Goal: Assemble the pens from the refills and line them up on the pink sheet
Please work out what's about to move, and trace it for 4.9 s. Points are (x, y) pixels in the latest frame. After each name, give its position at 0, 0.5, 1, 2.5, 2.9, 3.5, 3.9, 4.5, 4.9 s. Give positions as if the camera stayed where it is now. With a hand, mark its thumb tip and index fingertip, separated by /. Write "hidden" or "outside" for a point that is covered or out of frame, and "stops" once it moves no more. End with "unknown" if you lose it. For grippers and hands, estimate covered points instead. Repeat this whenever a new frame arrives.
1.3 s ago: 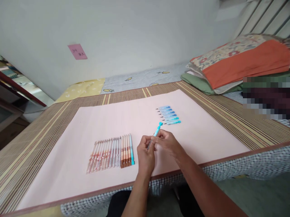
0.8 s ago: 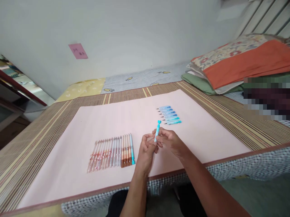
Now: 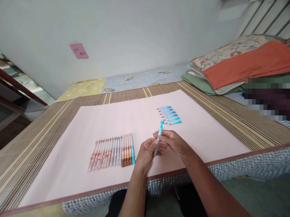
pale blue pen barrel: (157, 148) (156, 145) (155, 143) (154, 140) (153, 142) (143, 138) (143, 138) (135, 136) (131, 136)
turquoise pen top: (161, 128) (157, 127) (158, 126) (160, 126) (161, 128) (162, 131) (161, 132) (155, 133) (152, 135)
left hand: (160, 140)/(162, 142) (162, 143)/(157, 145) (161, 142)/(157, 144) (159, 141)/(156, 145) (159, 141)/(156, 145) (148, 135)/(147, 137) (149, 136)/(147, 136) (141, 134)/(138, 135) (136, 134)/(134, 136)
right hand: (157, 136)/(155, 136) (152, 136)/(158, 139) (154, 135)/(150, 138) (155, 133)/(153, 135) (155, 133)/(155, 138) (154, 134)/(153, 132) (153, 132)/(151, 136) (163, 128)/(150, 131) (159, 132)/(153, 132)

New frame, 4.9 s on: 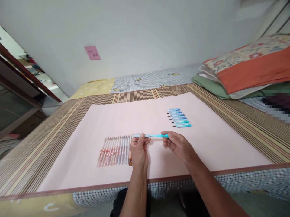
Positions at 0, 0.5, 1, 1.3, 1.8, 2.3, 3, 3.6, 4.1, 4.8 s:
pale blue pen barrel: (140, 136) (138, 135) (154, 140) (157, 144) (162, 142) (165, 141) (159, 139) (157, 143) (159, 139) (164, 142)
turquoise pen top: (160, 136) (157, 139) (173, 134) (175, 133) (175, 132) (176, 130) (184, 127) (187, 127) (178, 132) hidden
white pen refill: hidden hidden hidden hidden hidden hidden (162, 132) (159, 130) (161, 131) (179, 131)
left hand: (145, 134)/(142, 136) (144, 133)/(143, 137) (161, 140)/(158, 137) (163, 140)/(161, 143) (162, 138)/(161, 146) (164, 140)/(167, 146) (163, 141)/(158, 141) (159, 137)/(159, 141) (161, 137)/(161, 141) (165, 140)/(167, 144)
right hand: (168, 134)/(162, 133) (165, 138)/(160, 134) (163, 135)/(163, 137) (164, 136)/(165, 138) (167, 136)/(167, 134) (170, 134)/(170, 130) (180, 131)/(180, 132) (183, 129)/(183, 131) (176, 133)/(182, 138) (186, 123)/(184, 127)

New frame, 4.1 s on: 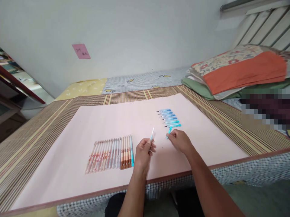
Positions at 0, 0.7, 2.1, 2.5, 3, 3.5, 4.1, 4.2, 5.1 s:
pale blue pen barrel: (150, 140) (156, 143) (157, 143) (155, 146) (157, 152) (154, 152) (155, 153) (154, 153) (141, 141)
white pen refill: (153, 132) (170, 131) (166, 133) (159, 134) (160, 139) (158, 140) (159, 140) (158, 141) (157, 138)
left hand: (152, 139)/(153, 142) (156, 141)/(159, 145) (159, 144)/(158, 145) (157, 143)/(159, 146) (158, 144)/(162, 146) (156, 145)/(158, 137) (158, 144)/(158, 146) (157, 144)/(159, 146) (145, 137)/(144, 140)
right hand: (168, 134)/(173, 138) (176, 123)/(174, 128) (171, 126)/(167, 126) (158, 134)/(155, 131) (161, 130)/(159, 134) (159, 131)/(156, 138) (158, 132)/(156, 139) (158, 132)/(156, 139) (163, 131)/(163, 135)

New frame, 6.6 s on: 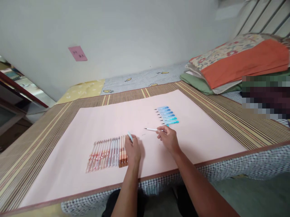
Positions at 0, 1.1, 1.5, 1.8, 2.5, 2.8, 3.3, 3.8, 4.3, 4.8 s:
pale blue pen barrel: (131, 137) (135, 131) (134, 131) (135, 132) (137, 132) (137, 132) (138, 133) (133, 132) (130, 133) (131, 130)
white pen refill: (153, 130) (157, 125) (152, 128) (153, 130) (154, 130) (154, 130) (153, 132) (145, 133) stops
left hand: (135, 139)/(135, 138) (140, 130)/(140, 134) (140, 131)/(139, 135) (141, 131)/(140, 136) (142, 132)/(141, 136) (143, 132)/(142, 136) (144, 132)/(143, 136) (129, 126)/(136, 127) (129, 127)/(131, 130) (129, 127)/(129, 131)
right hand: (158, 130)/(157, 130) (164, 124)/(162, 125) (162, 125)/(159, 127) (162, 126)/(159, 128) (163, 127)/(160, 128) (163, 127)/(160, 129) (160, 129)/(158, 131) (152, 132)/(151, 133) stops

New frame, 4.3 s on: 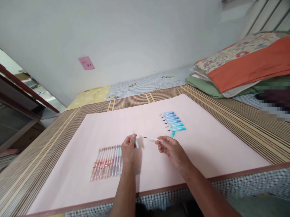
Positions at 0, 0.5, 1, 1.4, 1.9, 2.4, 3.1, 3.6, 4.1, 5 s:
pale blue pen barrel: (135, 140) (136, 137) (137, 137) (141, 139) (161, 150) (160, 150) (155, 143) (154, 143) (149, 142) (151, 145)
turquoise pen top: (173, 134) (173, 134) (173, 134) (173, 134) (173, 134) (173, 134) (171, 138) (178, 137) (169, 135) (159, 142)
white pen refill: (152, 139) (153, 139) (154, 138) (156, 139) (164, 141) (162, 141) (158, 138) (156, 137) (149, 135) (153, 138)
left hand: (135, 134)/(137, 137) (134, 134)/(134, 138) (136, 134)/(135, 138) (144, 137)/(143, 140) (164, 151)/(165, 152) (164, 152)/(164, 148) (159, 140)/(162, 146) (158, 139)/(160, 143) (158, 140)/(156, 139) (162, 142)/(162, 140)
right hand: (160, 139)/(159, 139) (159, 139)/(159, 139) (161, 138)/(160, 138) (165, 136)/(162, 137) (164, 136)/(161, 138) (163, 136)/(159, 138) (173, 132)/(172, 131) (178, 140)/(178, 138) (169, 134)/(168, 130) (159, 140)/(156, 139)

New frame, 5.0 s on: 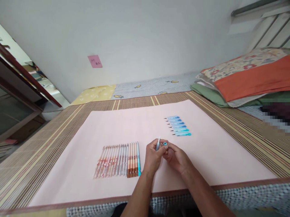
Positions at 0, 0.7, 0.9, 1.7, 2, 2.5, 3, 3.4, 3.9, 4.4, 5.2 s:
pale blue pen barrel: (157, 146) (159, 148) (159, 147) (154, 147) (156, 148) (158, 150) (156, 148) (152, 145) (154, 145) (162, 143) (165, 148)
turquoise pen top: (165, 144) (167, 146) (166, 144) (160, 148) (162, 148) (165, 146) (163, 145) (160, 143) (164, 141) (175, 138) (173, 140)
white pen refill: (159, 140) (161, 141) (160, 141) (155, 140) (156, 142) (159, 144) (157, 142) (151, 140) (155, 139) (164, 140) hidden
left hand: (169, 145)/(168, 143) (169, 147)/(170, 145) (168, 146)/(169, 145) (162, 144)/(163, 144) (165, 145)/(165, 145) (168, 147)/(167, 149) (165, 144)/(164, 143) (161, 141)/(159, 140) (163, 141)/(162, 138) (163, 142)/(169, 145) (170, 147)/(167, 150)
right hand: (165, 143)/(161, 141) (166, 144)/(163, 142) (167, 142)/(163, 143) (161, 134)/(158, 134) (166, 136)/(165, 136) (168, 143)/(166, 143) (168, 142)/(166, 140) (161, 148)/(161, 149) (165, 139)/(162, 141) (173, 135)/(174, 137) (169, 141)/(169, 143)

